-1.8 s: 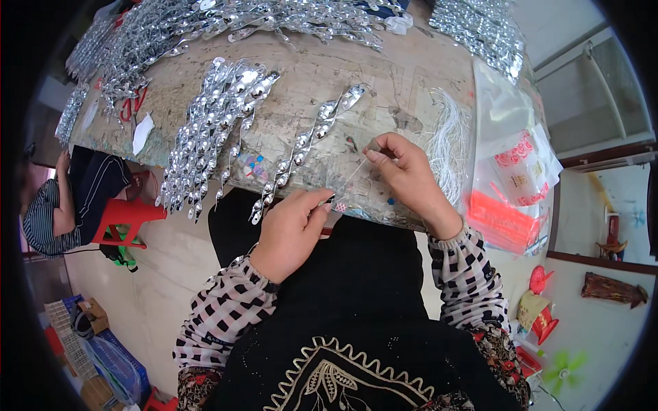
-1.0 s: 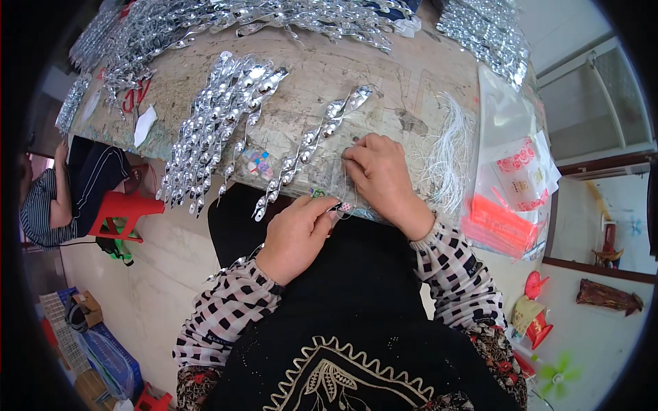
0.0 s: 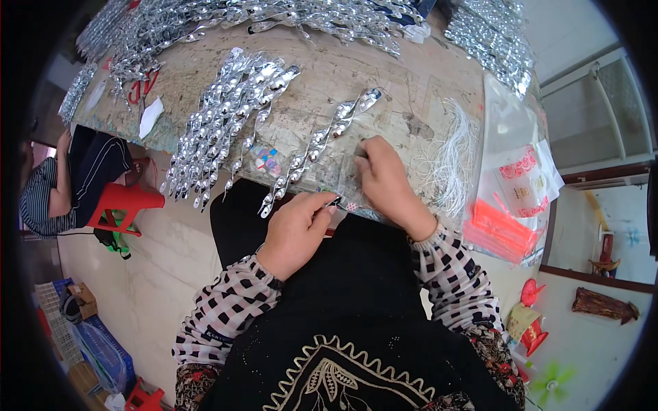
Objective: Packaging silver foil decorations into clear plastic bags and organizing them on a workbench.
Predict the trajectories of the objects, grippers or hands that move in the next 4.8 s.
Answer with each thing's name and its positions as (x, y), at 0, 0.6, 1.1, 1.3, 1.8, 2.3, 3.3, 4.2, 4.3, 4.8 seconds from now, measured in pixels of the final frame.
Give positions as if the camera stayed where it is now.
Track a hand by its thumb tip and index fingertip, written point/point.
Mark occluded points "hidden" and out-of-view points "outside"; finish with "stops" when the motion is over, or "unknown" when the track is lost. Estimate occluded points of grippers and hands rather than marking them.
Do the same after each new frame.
silver foil spiral decoration: (262, 247) (298, 218) (260, 281) (255, 297) hidden hidden (250, 324) (313, 305) (322, 300) (308, 289)
thin white string: (350, 182) (366, 175) (308, 238) (283, 269) (294, 299) (309, 289) (333, 307) (354, 281) (358, 272) (326, 260)
left hand: (331, 209)/(332, 198) (323, 213)/(326, 202) (286, 277)/(288, 263) (285, 306)/(289, 290) (285, 303)/(300, 300) (294, 298)/(300, 296) (323, 310)/(325, 308) (333, 286)/(333, 281) (339, 282)/(340, 279) (320, 267)/(325, 266)
right hand: (361, 163)/(361, 155) (397, 146)/(395, 149) (332, 195)/(332, 200) (288, 245)/(296, 244) (296, 302)/(300, 296) (337, 287)/(334, 265) (347, 315)/(342, 311) (404, 277)/(396, 277) (406, 266)/(398, 266) (344, 282)/(328, 275)

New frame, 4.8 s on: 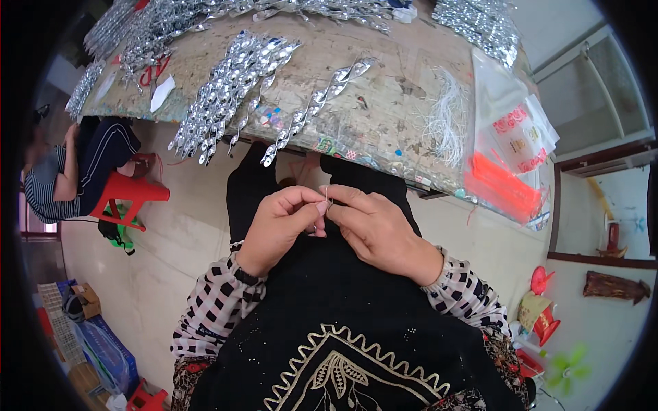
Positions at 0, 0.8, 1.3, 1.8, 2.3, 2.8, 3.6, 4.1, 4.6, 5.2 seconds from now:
silver foil spiral decoration: (308, 230) (297, 218) (302, 228) (253, 219) (257, 218) (246, 230) (272, 200) (216, 91) hidden hidden
silver foil spiral decoration: (314, 105) (314, 105) (314, 105) (314, 105) (314, 105) (314, 105) (314, 105) (314, 105) (314, 105) (311, 121)
thin white string: (327, 197) (326, 201) (333, 217) (332, 205) (341, 212) (377, 159) (360, 129) hidden hidden hidden
left hand: (320, 204)/(326, 205) (328, 193)/(325, 197) (337, 207)/(336, 211) (328, 199)/(329, 204) (337, 208)/(337, 209) (318, 209)/(317, 211) (262, 208)/(272, 209) (211, 73)/(207, 67) (292, 99)/(288, 90) (314, 132)/(304, 126)
right hand: (346, 223)/(329, 212) (345, 194)/(339, 177) (345, 198)/(332, 185) (331, 209)/(324, 167) (338, 217)/(331, 170) (426, 124)/(438, 100) (388, 117)/(394, 103) (376, 125)/(379, 113) (373, 127)/(376, 115) (372, 124)/(374, 116)

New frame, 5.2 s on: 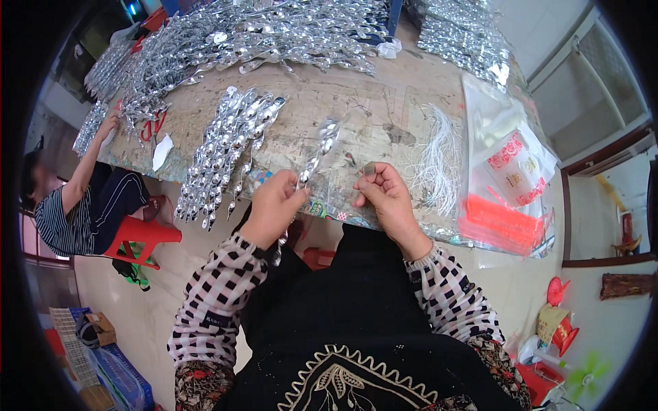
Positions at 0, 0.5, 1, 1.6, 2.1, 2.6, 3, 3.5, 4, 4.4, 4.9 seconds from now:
silver foil spiral decoration: (302, 182) (309, 201) (278, 217) (299, 259) (292, 266) (296, 265) (299, 264) (310, 236) (308, 236) (289, 230) (305, 250)
silver foil spiral decoration: (304, 182) (312, 199) (339, 197) (340, 185) stops
thin white string: hidden hidden hidden hidden hidden (442, 166) (440, 176) (400, 204) (359, 233) (349, 231) (344, 256)
left hand: (306, 193)/(297, 188) (311, 219)/(306, 208) (280, 224)/(280, 223) (298, 267)/(300, 255) (308, 259)/(317, 265) (311, 257)/(318, 266) (325, 263)/(326, 265) (342, 240)/(345, 231) (345, 236)/(339, 243) (321, 228)/(322, 231) (336, 252)/(326, 259)
right hand: (361, 182)/(363, 173) (344, 190)/(343, 187) (353, 168)/(354, 168) (352, 195)/(350, 188) (419, 176)/(420, 166) (447, 167)/(448, 162) (447, 175)/(449, 173) (406, 208)/(409, 203) (374, 237)/(377, 231) (377, 240)/(379, 235) (366, 257)/(364, 218)

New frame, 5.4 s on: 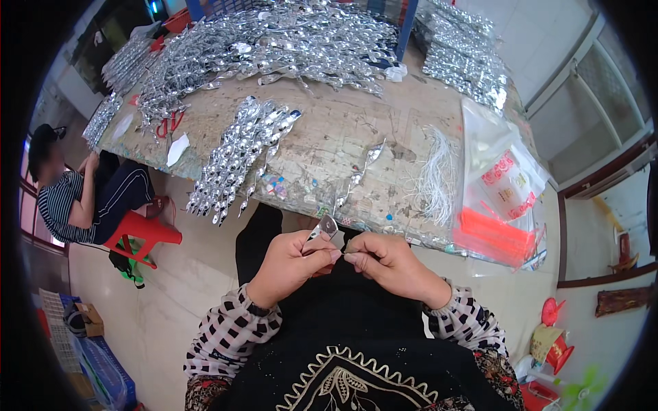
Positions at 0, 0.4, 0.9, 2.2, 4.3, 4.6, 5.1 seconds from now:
silver foil spiral decoration: (305, 247) (290, 241) (274, 243) (278, 266) (174, 205) (158, 167) (165, 149)
thin white string: (343, 255) (333, 245) hidden hidden hidden hidden hidden
left hand: (337, 253)/(332, 256) (325, 243)/(324, 244) (303, 244)/(301, 246) (298, 269)/(300, 265) (183, 172)/(197, 182) (163, 118)/(175, 123) (181, 116)/(187, 123)
right hand: (350, 259)/(350, 257) (341, 249)/(345, 248) (384, 128)/(387, 125) (334, 29)/(334, 22) (361, 103)/(359, 99) (447, 155)/(445, 152) (398, 201)/(399, 202)

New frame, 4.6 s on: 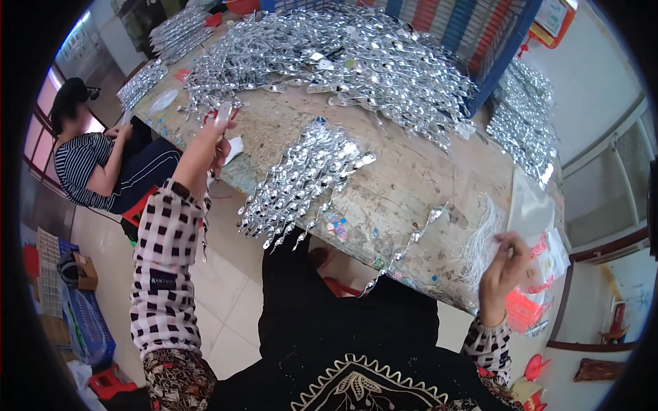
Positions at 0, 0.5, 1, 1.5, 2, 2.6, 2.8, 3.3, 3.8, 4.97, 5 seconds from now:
silver foil spiral decoration: (210, 177) (222, 161) (319, 276) (345, 283) (348, 287) (343, 287) (343, 287) (346, 282) (354, 282) (338, 268) (337, 266)
left hand: (224, 124)/(235, 130) (247, 130)/(251, 137) (350, 253)/(359, 259) (365, 269)/(376, 260) (371, 272)/(379, 264) (366, 271)/(374, 263) (365, 272)/(373, 264) (363, 274)/(371, 263) (367, 279)/(373, 265) (361, 270)/(365, 241) (360, 268)/(364, 240)
right hand: (503, 244)/(502, 242) (442, 261)/(443, 262) (419, 258)/(420, 257) (392, 265)/(391, 262) (396, 268)/(392, 264) (389, 273)/(387, 267) (390, 271)/(388, 267) (392, 271)/(391, 267) (389, 269)/(389, 267) (417, 267)/(415, 265) (425, 266)/(422, 264)

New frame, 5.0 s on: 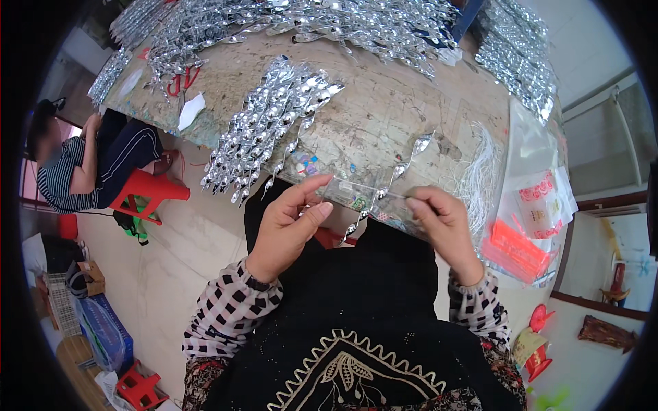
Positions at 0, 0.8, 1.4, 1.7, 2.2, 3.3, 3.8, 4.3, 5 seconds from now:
silver foil spiral decoration: (301, 211) (288, 230) (294, 229) (300, 228) (305, 229) (299, 224) (322, 219) (280, 255) (308, 265)
thin white string: (370, 189) (408, 205) (414, 222) (423, 219) (427, 212) (430, 201) (414, 201) (344, 242) (344, 249)
left hand: (329, 209)/(331, 176) (373, 230)/(396, 209) (369, 236)/(397, 219) (375, 230)/(401, 215) (382, 231)/(404, 216) (384, 221)/(404, 203) (356, 219)/(372, 201) (292, 259)/(295, 258) (337, 242)/(338, 244)
right hand: (409, 203)/(407, 200) (423, 210)/(422, 199) (430, 231)/(433, 227) (442, 227)/(445, 221) (445, 211)/(445, 204) (453, 205)/(455, 202) (448, 200)/(448, 203) (390, 233)/(385, 226) (360, 248)/(357, 239)

